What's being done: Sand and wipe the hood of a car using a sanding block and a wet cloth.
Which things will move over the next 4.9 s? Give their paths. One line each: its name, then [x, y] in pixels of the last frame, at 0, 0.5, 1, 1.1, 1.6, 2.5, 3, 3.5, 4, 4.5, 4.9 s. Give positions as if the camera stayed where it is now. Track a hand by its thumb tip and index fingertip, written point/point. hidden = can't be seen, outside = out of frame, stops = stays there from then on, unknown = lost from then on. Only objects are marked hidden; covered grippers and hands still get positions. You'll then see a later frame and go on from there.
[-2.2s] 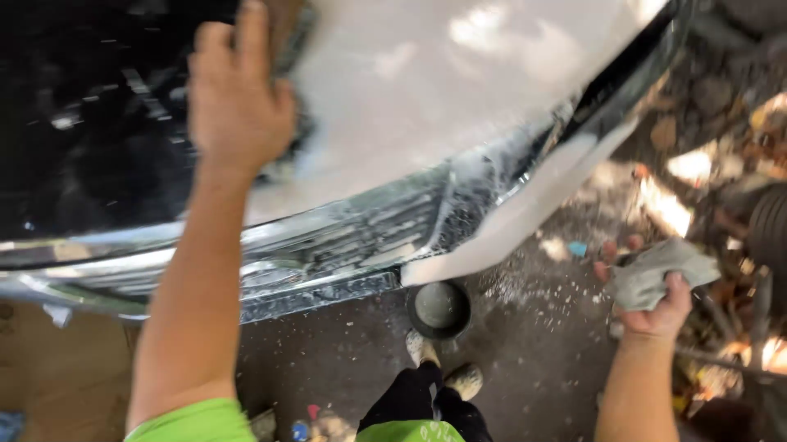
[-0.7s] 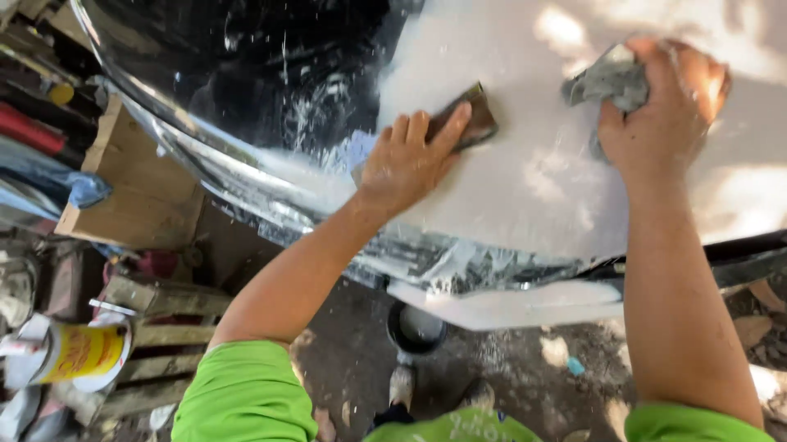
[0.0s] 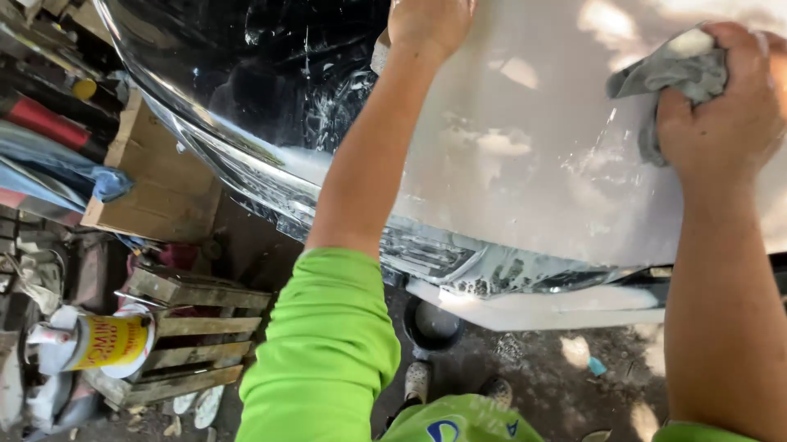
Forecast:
sanding block wrapped in sandpaper: [386, 52] [389, 52] [438, 94] [452, 106] [459, 99] hidden hidden hidden [419, 21] [386, 32] outside
wet gray cloth: [676, 76] [703, 78] [673, 78] [665, 70] [641, 56] hidden hidden [620, 75] [615, 90] [622, 64] [635, 79]
left hand: [472, 8]/outside [483, 46]/[478, 7] unknown
right hand: [693, 108]/[705, 58] [718, 88]/[724, 55] [692, 101]/[701, 58] [684, 94]/[694, 50] [660, 86]/[671, 43] unknown

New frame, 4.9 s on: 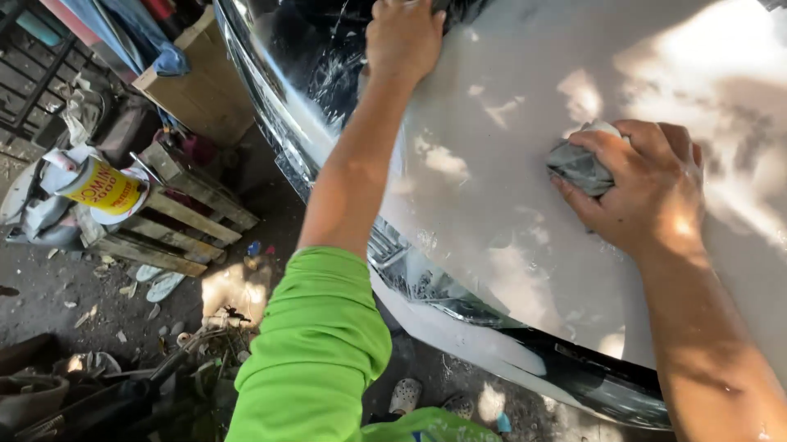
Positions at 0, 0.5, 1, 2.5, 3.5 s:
sanding block wrapped in sandpaper: [424, 18] [432, 12] [438, 8] [416, 53] [427, 43]
wet gray cloth: [585, 162] [589, 157] [585, 148] [597, 145] [639, 79]
left hand: [442, 29]/outside [468, 5]/outside [469, 3]/outside [441, 63]/[426, 12] [470, 65]/[477, 26]
right hand: [565, 186]/[579, 147] [571, 177]/[591, 143] [568, 170]/[583, 138] [580, 162]/[600, 134] [632, 111]/[655, 78]

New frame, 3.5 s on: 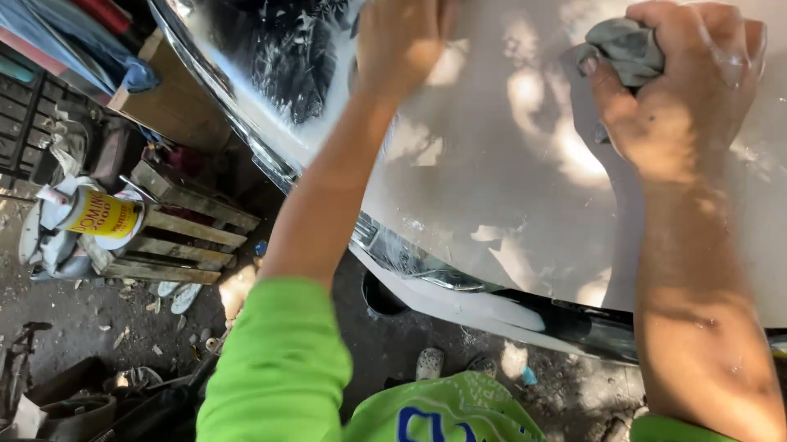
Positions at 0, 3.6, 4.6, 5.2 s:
sanding block wrapped in sandpaper: [393, 31] [461, 53] [442, 112] [508, 192]
wet gray cloth: [625, 52] [609, 62] hidden [644, 61]
left hand: [442, 50]/[445, 7] [495, 52]/[497, 4] [449, 106]/[445, 76] [487, 197]/[494, 155]
right hand: [620, 88]/[642, 50] [606, 89]/[624, 50] unknown

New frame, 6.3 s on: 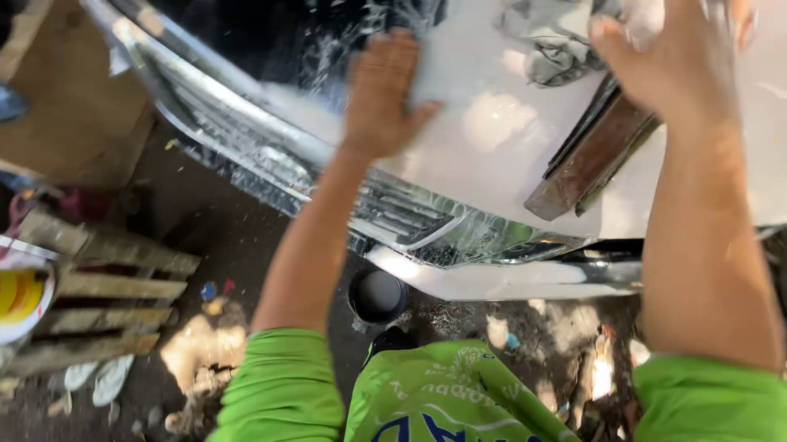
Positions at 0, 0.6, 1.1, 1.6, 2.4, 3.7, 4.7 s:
sanding block wrapped in sandpaper: [595, 147] [729, 324] outside [582, 241] [685, 215] [659, 176] [646, 156]
wet gray cloth: [553, 37] [553, 37] [553, 37] [553, 37] [553, 37] outside outside
left hand: [437, 104]/[411, 38] [614, 240]/[691, 188] [667, 223]/[748, 171] [529, 116]/[583, 57] [710, 89]/[782, 45] outside outside
right hand: [592, 46]/outside [706, 335]/[784, 294] outside [562, 242]/[621, 234] [656, 203]/[728, 198] [641, 175]/[729, 160] [625, 155]/[715, 134]

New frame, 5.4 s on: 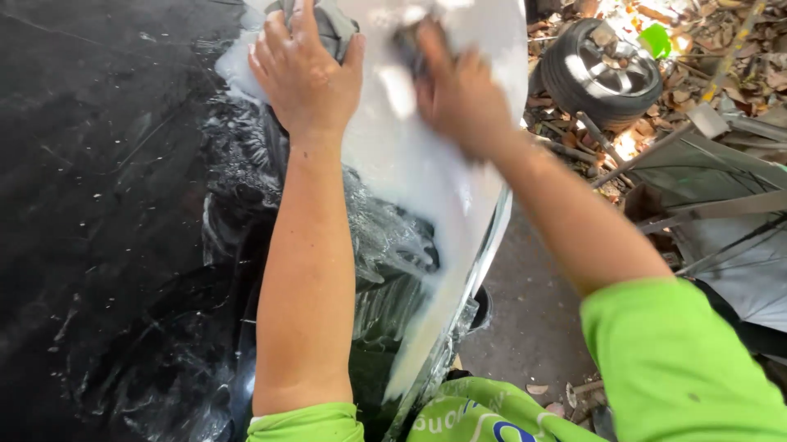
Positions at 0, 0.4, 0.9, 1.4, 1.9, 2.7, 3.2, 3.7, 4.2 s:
sanding block wrapped in sandpaper: [433, 68] [412, 162] [407, 166] [417, 165] [418, 192] [493, 66] [491, 68] [496, 40] outside
wet gray cloth: [320, 25] [314, 30] [312, 30] [323, 18] [315, 12] [327, 19] [319, 28] [320, 22] [306, 5]
left hand: [360, 38]/outside [354, 41]/outside [351, 40]/outside [356, 28]/outside [350, 33]/outside [352, 44]/outside [350, 45]/[296, 1] [349, 45]/outside [336, 51]/outside
right hand: [423, 94]/[424, 43] [413, 167]/[411, 108] [412, 172]/[408, 112] [427, 169]/[427, 110] [421, 206]/[416, 150] [478, 70]/[504, 15] [475, 75]/[496, 23] [475, 33]/outside outside

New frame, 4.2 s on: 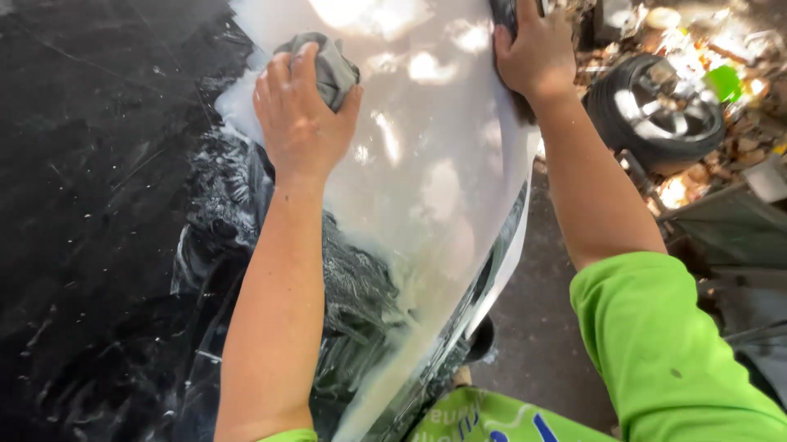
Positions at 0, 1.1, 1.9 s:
sanding block wrapped in sandpaper: [516, 47] [459, 59] [473, 153]
wet gray cloth: [322, 69] [289, 90] [325, 77]
left hand: [356, 96]/[310, 48] [326, 101]/[272, 60] [350, 103]/[313, 57]
right hand: [492, 51]/[511, 0] [453, 69]/[458, 23] [469, 177]/[473, 125]

